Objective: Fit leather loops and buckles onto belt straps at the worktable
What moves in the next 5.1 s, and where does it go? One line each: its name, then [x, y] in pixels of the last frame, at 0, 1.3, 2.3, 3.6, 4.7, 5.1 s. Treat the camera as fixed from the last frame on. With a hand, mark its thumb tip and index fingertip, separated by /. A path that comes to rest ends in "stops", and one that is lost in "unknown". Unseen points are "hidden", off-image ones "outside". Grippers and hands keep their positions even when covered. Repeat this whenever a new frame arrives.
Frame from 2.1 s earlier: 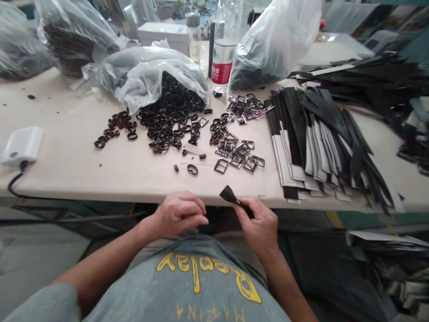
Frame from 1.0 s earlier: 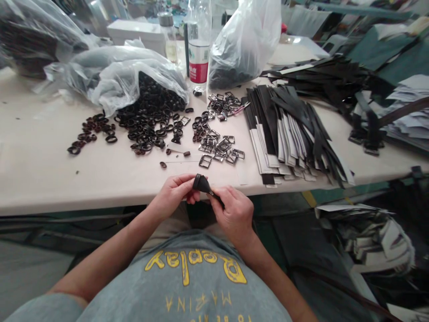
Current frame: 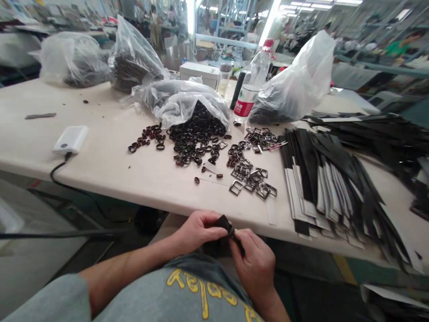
black leather belt strap with pale underside: [231, 233] [229, 231] [231, 228] [255, 225] [240, 216] [247, 234]
square metal buckle: [236, 188] [236, 188] [236, 188] [248, 200] [249, 228] [259, 228]
left hand: [228, 231]/[228, 230] [172, 165]/[175, 163] [196, 166]/[197, 163] [242, 193]/[238, 194] [244, 224]/[240, 215] [251, 241]/[255, 235]
right hand: [233, 237]/[229, 237] [230, 236]/[230, 252] [234, 233]/[231, 247] [258, 229]/[249, 238] [243, 236]/[238, 239] [247, 232]/[240, 231]

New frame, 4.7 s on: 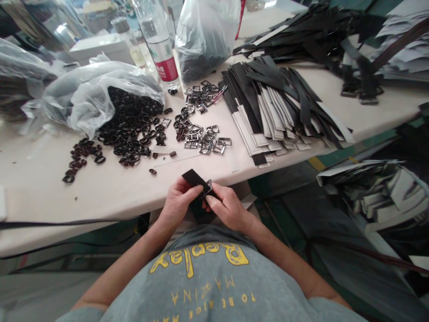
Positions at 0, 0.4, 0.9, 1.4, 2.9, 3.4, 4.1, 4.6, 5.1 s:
black leather belt strap with pale underside: [198, 182] [205, 194] [203, 202] [206, 206] [227, 135] [230, 131] [221, 140] [216, 141] [211, 141]
dark leather keeper loop: hidden hidden hidden hidden [218, 160] [221, 159] [212, 165] [210, 166] [204, 168]
square metal buckle: [208, 187] [212, 183] [206, 187] hidden [217, 190] [224, 190] [216, 195] [214, 192] [209, 196]
small brown leather loop: [153, 172] [153, 172] [153, 172] [153, 172] [153, 172] [153, 172] [147, 174] [73, 161] hidden
left hand: [203, 186]/[198, 181] [205, 198]/[211, 191] [204, 202]/[207, 188] [187, 203]/[188, 205] [215, 197]/[216, 200] [153, 153]/[155, 155] [154, 174]/[155, 174] [78, 161]/[81, 160] [125, 162]/[126, 165]
right hand: [207, 196]/[205, 201] [206, 191]/[203, 194] [209, 197]/[211, 204] [223, 214]/[219, 207] [215, 185]/[204, 184] [219, 184]/[211, 188] [210, 190]/[205, 191] [209, 192]/[205, 192] [203, 196]/[199, 199]

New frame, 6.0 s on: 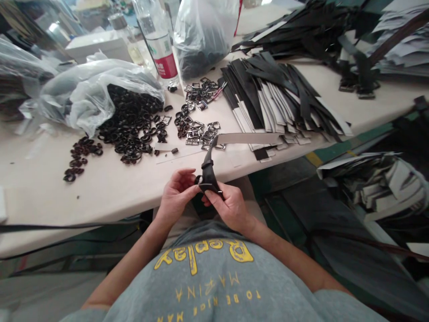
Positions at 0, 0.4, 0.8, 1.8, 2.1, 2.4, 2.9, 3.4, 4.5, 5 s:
black leather belt strap with pale underside: [216, 139] [218, 136] [220, 136] [222, 134] [222, 133] [223, 135] [222, 139] [214, 143] [213, 136] [185, 153]
dark leather keeper loop: [207, 165] [207, 164] [206, 165] [214, 154] [213, 155] [213, 157] [209, 164] [205, 167] [206, 165] [207, 178]
square metal buckle: [210, 189] [209, 190] [208, 191] [217, 184] [217, 184] [216, 182] [214, 185] [213, 188] [216, 190] [220, 186]
dark leather keeper loop: [198, 180] [202, 186] [202, 185] [205, 173] [211, 168] [213, 175] [210, 181] [208, 185] hidden hidden
left hand: [201, 186]/[194, 173] [201, 189]/[203, 184] [205, 189]/[200, 190] [202, 171]/[205, 167] [209, 170]/[208, 165] [210, 174]/[211, 172] [216, 179]/[213, 182] [208, 185]/[207, 182] [192, 163]/[203, 169] [206, 173]/[209, 173]
right hand: [207, 191]/[203, 195] [207, 191]/[207, 192] [204, 192]/[209, 195] [211, 173]/[207, 181] [210, 176]/[208, 183] [209, 179]/[207, 187] [206, 189]/[206, 195] [205, 192]/[207, 199] [211, 189]/[210, 198] [209, 185]/[208, 192]

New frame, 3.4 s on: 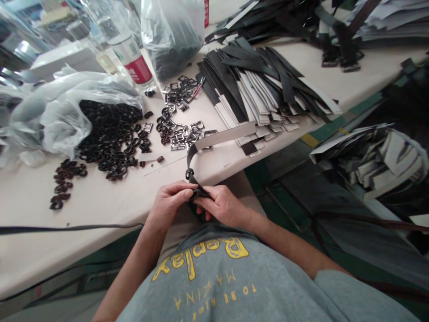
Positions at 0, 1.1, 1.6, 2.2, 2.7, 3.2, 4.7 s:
black leather belt strap with pale underside: [194, 147] [191, 140] [164, 163] [153, 168] [147, 166] [169, 155] [183, 151]
dark leather keeper loop: [190, 174] [189, 172] [192, 185] hidden hidden [194, 185] [194, 183]
left hand: [193, 193]/[194, 189] [173, 172]/[188, 176] [188, 181]/[193, 179] [196, 188]/[199, 186] [199, 193]/[205, 196] [186, 179]/[192, 178] [183, 179]/[209, 178]
right hand: [193, 200]/[197, 206] [196, 198]/[198, 206] [196, 191]/[197, 198] [192, 207]/[184, 182] [194, 202]/[187, 191] [189, 200]/[195, 202] [195, 192]/[193, 201]

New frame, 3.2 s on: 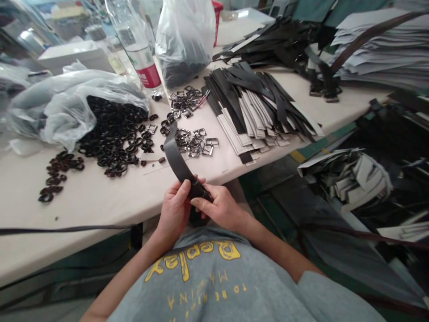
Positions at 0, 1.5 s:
black leather belt strap with pale underside: [175, 157] [188, 154]
left hand: [189, 180]/[194, 180] [186, 180]/[209, 181]
right hand: [190, 200]/[195, 203] [197, 193]/[192, 202]

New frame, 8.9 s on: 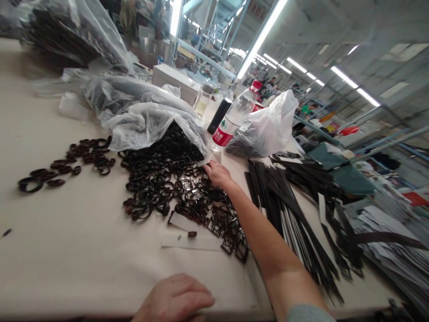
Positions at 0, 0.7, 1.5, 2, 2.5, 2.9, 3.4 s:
black leather belt strap: hidden [249, 223] [271, 276] outside outside outside outside
left hand: [199, 317]/[216, 304] [198, 316]/[213, 312] [199, 307]/[207, 295] outside/[173, 306] outside/[172, 291] outside outside
right hand: [204, 166]/[201, 168] [172, 194]/[167, 183] [257, 243]/[248, 246] outside outside outside outside

